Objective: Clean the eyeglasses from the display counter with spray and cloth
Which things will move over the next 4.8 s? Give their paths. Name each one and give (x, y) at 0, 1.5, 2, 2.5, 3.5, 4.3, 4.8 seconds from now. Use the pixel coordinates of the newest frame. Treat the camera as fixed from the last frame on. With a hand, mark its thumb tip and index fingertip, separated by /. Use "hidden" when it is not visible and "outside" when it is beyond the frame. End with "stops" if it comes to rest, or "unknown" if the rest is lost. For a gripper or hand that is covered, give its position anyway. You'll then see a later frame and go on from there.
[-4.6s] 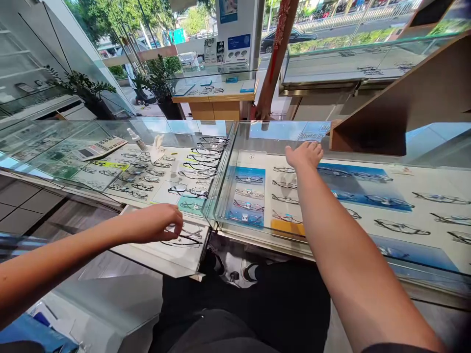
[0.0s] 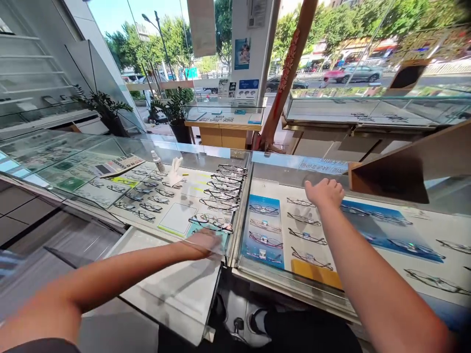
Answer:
thin dark-framed eyeglasses: (210, 225) (207, 236) stops
black-framed eyeglasses: (219, 203) (192, 275) (184, 257) (178, 221) (179, 211) stops
left hand: (220, 252)/(217, 251) (184, 270)/(182, 278) (173, 257)/(173, 263) (173, 219)/(172, 222) (177, 219)/(179, 215) stops

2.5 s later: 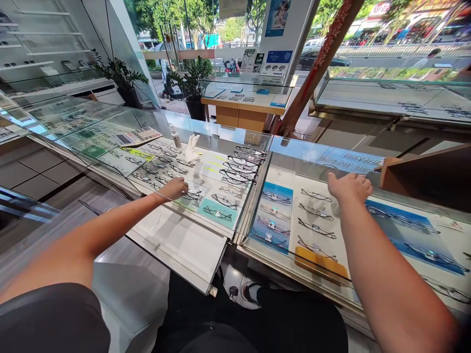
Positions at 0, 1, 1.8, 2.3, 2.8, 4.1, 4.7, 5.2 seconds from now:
black-framed eyeglasses: (190, 196) (191, 188) (193, 189) (194, 189) stops
dark-rimmed eyeglasses: (237, 175) (237, 175) (237, 175) (237, 175) (237, 175) (237, 175) (222, 194) (199, 247)
left hand: (185, 194)/(184, 197) (189, 194)/(190, 191) (193, 195)/(194, 192) (192, 195)/(194, 192) (190, 194)/(191, 190) (235, 175)/(236, 169) (218, 195)/(217, 194) (186, 246)/(187, 244)

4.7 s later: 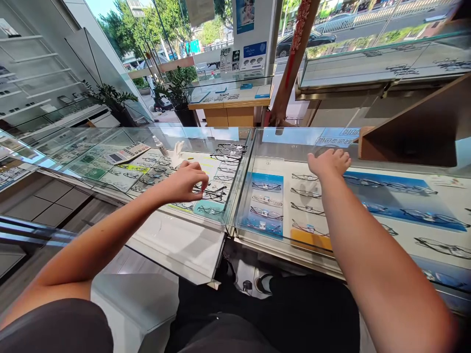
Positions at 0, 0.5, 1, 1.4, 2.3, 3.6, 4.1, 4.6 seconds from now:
dark-rimmed eyeglasses: (208, 192) (192, 244) (197, 233) (192, 191) hidden (198, 179) stops
left hand: (202, 193)/(200, 192) (179, 244)/(178, 242) (187, 234)/(187, 235) (192, 195)/(189, 196) unknown

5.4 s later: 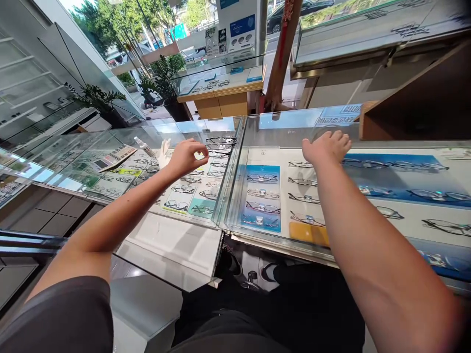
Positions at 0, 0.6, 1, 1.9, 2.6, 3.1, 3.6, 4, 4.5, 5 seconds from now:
black thin-rimmed eyeglasses: (219, 150) (221, 150) (215, 163) (201, 249) (196, 208) (191, 172) (195, 160) stops
left hand: (207, 157)/(206, 159) (214, 154)/(212, 154) (209, 165)/(206, 166) (191, 248)/(191, 253) (194, 206)/(194, 207) (191, 172)/(195, 174) (193, 162)/(196, 166) (196, 162)/(196, 167) (195, 160)/(197, 160) (201, 161)/(203, 161)

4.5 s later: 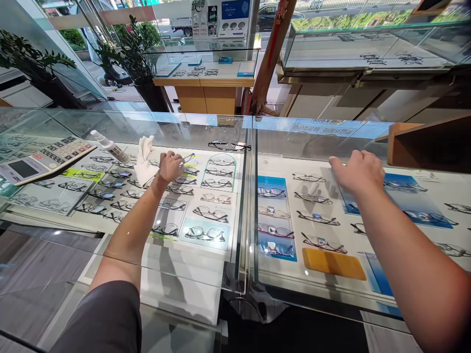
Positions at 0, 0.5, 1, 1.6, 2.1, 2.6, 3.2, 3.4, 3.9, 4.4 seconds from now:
black-framed eyeglasses: (173, 205) (173, 205) (173, 205) (173, 205) (173, 205) (173, 205) (173, 205) (173, 206) (172, 209) (168, 214)
left hand: (184, 165)/(186, 164) (190, 166)/(192, 165) (189, 167)/(191, 168) (186, 167)/(191, 164) (183, 168)/(184, 169) (181, 167)/(183, 171) (184, 177)/(185, 177) (183, 197)/(180, 197) (168, 208)/(170, 205) (163, 211)/(165, 209)

